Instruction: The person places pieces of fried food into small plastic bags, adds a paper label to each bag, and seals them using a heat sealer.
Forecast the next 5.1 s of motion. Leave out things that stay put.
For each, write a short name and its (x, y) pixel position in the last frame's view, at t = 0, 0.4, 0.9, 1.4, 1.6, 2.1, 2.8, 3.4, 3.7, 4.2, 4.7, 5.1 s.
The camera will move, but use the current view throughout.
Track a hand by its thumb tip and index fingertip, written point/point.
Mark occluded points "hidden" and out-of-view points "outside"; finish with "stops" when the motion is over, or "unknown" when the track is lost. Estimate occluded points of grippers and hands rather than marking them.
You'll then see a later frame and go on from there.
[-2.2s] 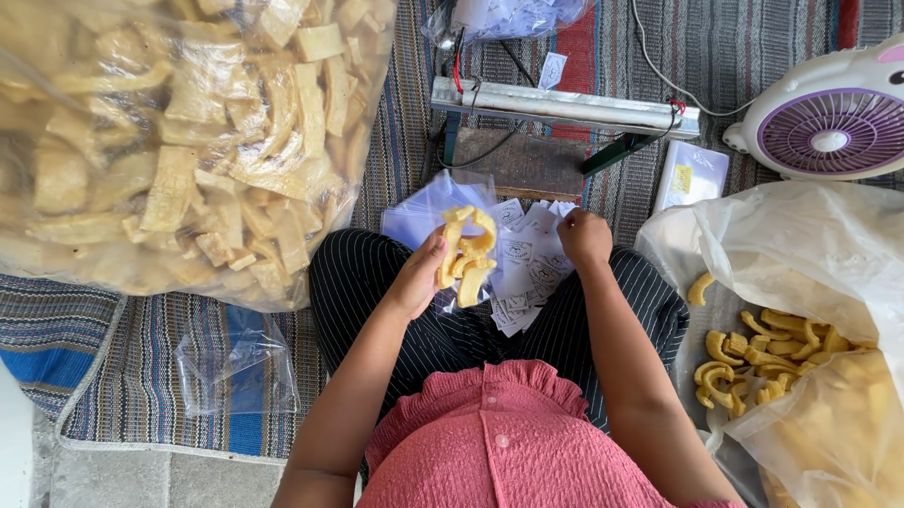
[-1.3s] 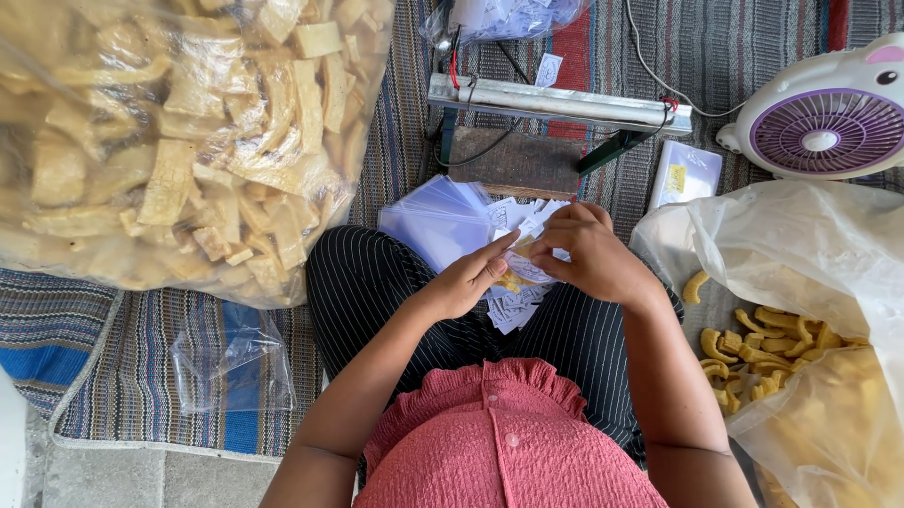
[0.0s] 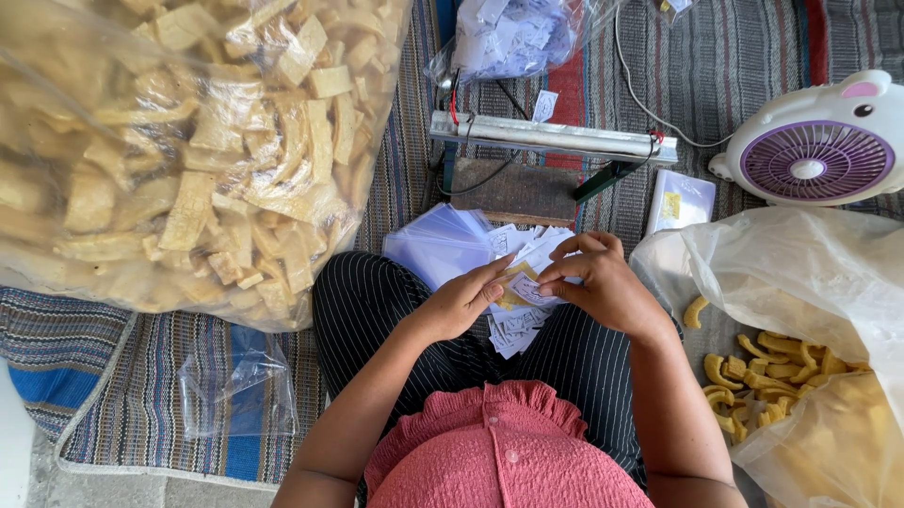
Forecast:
small clear bag of fried snacks: (523, 284) (525, 286) (521, 293) (518, 290) (516, 285) (533, 272) (535, 270) (523, 289) (532, 269) (540, 278) (540, 284) (537, 268)
left hand: (501, 284)/(515, 253) (500, 287)/(518, 248) (506, 301)/(521, 251) (499, 281)/(512, 272) (486, 272)/(497, 260) (502, 272)/(509, 261) (506, 283)/(509, 276) (499, 264)/(505, 260) (508, 271)/(517, 253) (510, 276)/(510, 260) (514, 269)/(514, 273) (518, 264)/(527, 254)
right hand: (539, 295)/(542, 287) (553, 288)/(552, 282) (542, 278)/(537, 275) (532, 290)/(527, 297) (544, 297)/(542, 300) (576, 280)/(575, 268) (583, 288)/(581, 282) (576, 274)/(572, 273) (559, 281)/(563, 264) (587, 276)/(586, 272) (595, 276)/(590, 284) (565, 276)/(571, 261)

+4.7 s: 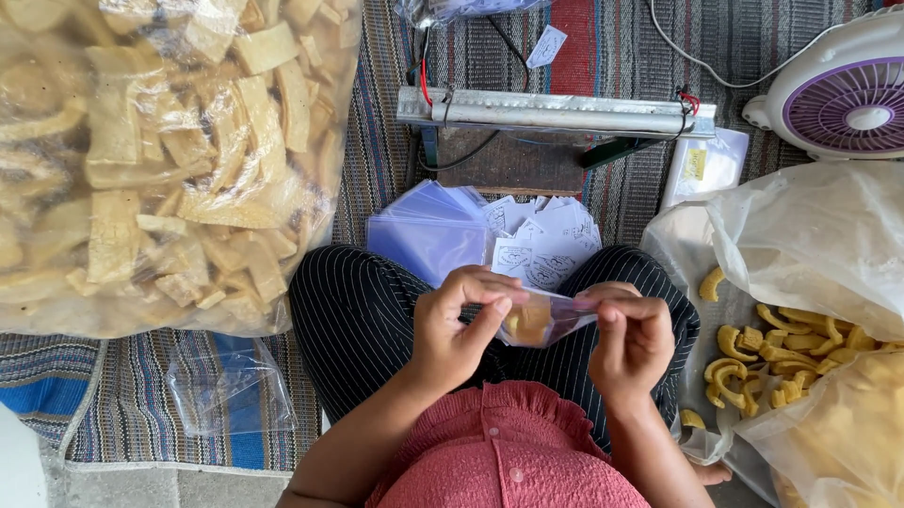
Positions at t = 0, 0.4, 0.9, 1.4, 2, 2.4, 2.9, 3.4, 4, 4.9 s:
small clear bag of fried snacks: (538, 317) (535, 290) (535, 246) (560, 214) (577, 209) (576, 207) (575, 206) (549, 209) (550, 203) (510, 327)
white printed paper label: hidden hidden (529, 285) (557, 255) (575, 248) (574, 246) (575, 245) (546, 248) hidden hidden
left hand: (507, 303)/(507, 307) (513, 289)/(522, 281) (516, 201)/(512, 203) (526, 149)/(522, 155) (538, 148)/(535, 152) (536, 142)/(534, 146) (536, 142)/(534, 147) (508, 145)/(505, 150) (534, 180)/(527, 188) (491, 381)/(493, 375)
right hand: (605, 306)/(599, 313) (568, 293)/(576, 277) (597, 206)/(599, 216) (629, 160)/(626, 169) (642, 150)/(640, 158) (643, 146)/(641, 156) (643, 146)/(642, 156) (612, 149)/(611, 158) (601, 180)/(620, 172) (607, 283)/(577, 261)

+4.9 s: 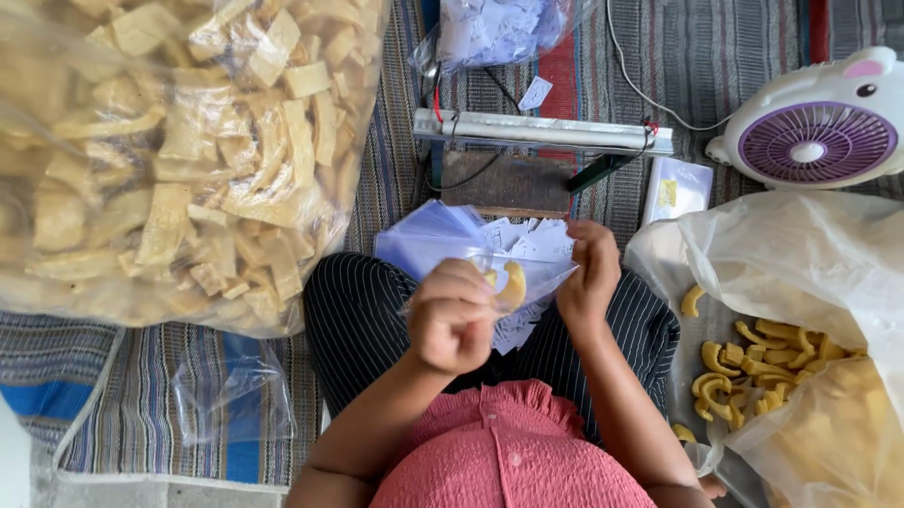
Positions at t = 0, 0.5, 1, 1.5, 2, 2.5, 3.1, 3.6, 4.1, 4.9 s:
small clear bag of fried snacks: (508, 285) (530, 376) (604, 285) hidden hidden hidden hidden hidden hidden hidden
small clear plastic bag: hidden hidden hidden (451, 259) (522, 279) (528, 287) (550, 333) (532, 333) (536, 340) (531, 325)
left hand: (493, 313)/(495, 315) (598, 383)/(575, 374) (576, 485)/(457, 264) (474, 294)/(462, 265) (507, 277)/(515, 289) (544, 317)/(544, 290) (543, 312)/(536, 316) (526, 308)/(522, 309) (529, 309)/(528, 306) (523, 305)/(521, 309)
right hand: (588, 254)/(563, 239) (597, 293)/(579, 294) (719, 186)/(767, 168) (612, 252)/(592, 235) (524, 308)/(552, 244) (544, 310)/(540, 308) (763, 312)/(785, 346) (730, 307)/(761, 311) (685, 329)/(714, 305) (680, 320)/(698, 301)

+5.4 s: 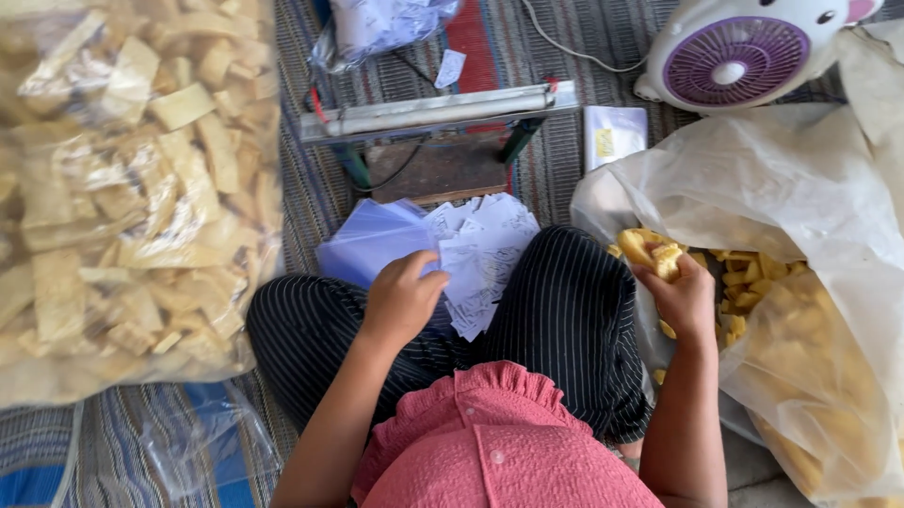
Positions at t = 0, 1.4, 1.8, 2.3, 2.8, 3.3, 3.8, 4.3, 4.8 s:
small clear plastic bag: (449, 289) (459, 290) (474, 293) (511, 292) (498, 283) (487, 305) (503, 321) (490, 304) (507, 297)
handful of yellow fried snacks: (650, 253) (458, 293) (476, 302) (494, 312) (485, 296) (469, 327) (481, 339) (478, 336) (490, 327)
long yellow fried snack piece: hidden hidden hidden hidden (676, 255) (506, 284) (504, 311) (490, 297) (515, 283)
left hand: (443, 279)/(444, 277) (461, 305)/(460, 303) (476, 308)/(479, 296) (500, 325)/(511, 267) (483, 325)/(491, 247) (460, 346)/(477, 275) (494, 363)/(514, 296) (483, 362)/(488, 312) (479, 348)/(495, 292)
right hand: (622, 273)/(645, 265) (450, 278)/(438, 267) (481, 317)/(475, 291) (658, 264)/(670, 256) (683, 262)/(696, 261) (520, 271)/(517, 261) (528, 316)/(533, 305) (655, 257)/(658, 250) (640, 253)/(648, 242)

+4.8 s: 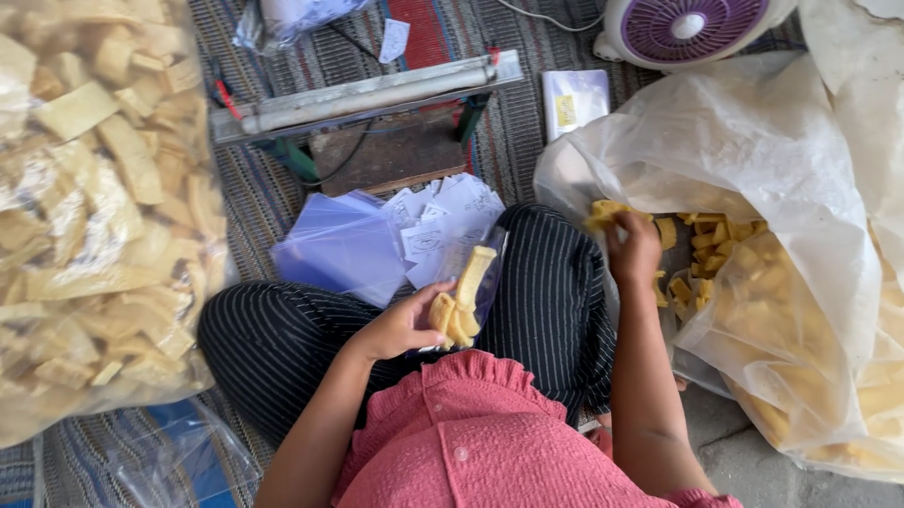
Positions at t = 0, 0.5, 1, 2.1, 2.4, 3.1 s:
small clear plastic bag: (468, 289) (431, 307) (300, 277) (331, 276) (338, 278) (377, 282)
handful of yellow fried snacks: (452, 322) (429, 315) (296, 299) (330, 296) (336, 297) (370, 303)
small yellow fried snack pieces: (606, 213) (443, 294) (269, 273) (313, 267) (321, 267) (372, 275)
left hand: (442, 345)/(455, 284) (408, 337)/(423, 282) (318, 325)/(283, 272) (346, 324)/(319, 269) (353, 325)/(325, 269) (376, 335)/(368, 282)
right hand: (603, 227)/(610, 216) (457, 299)/(455, 272) (448, 227)/(434, 220) (478, 232)/(487, 225) (479, 229)/(493, 206) (462, 253)/(480, 223)

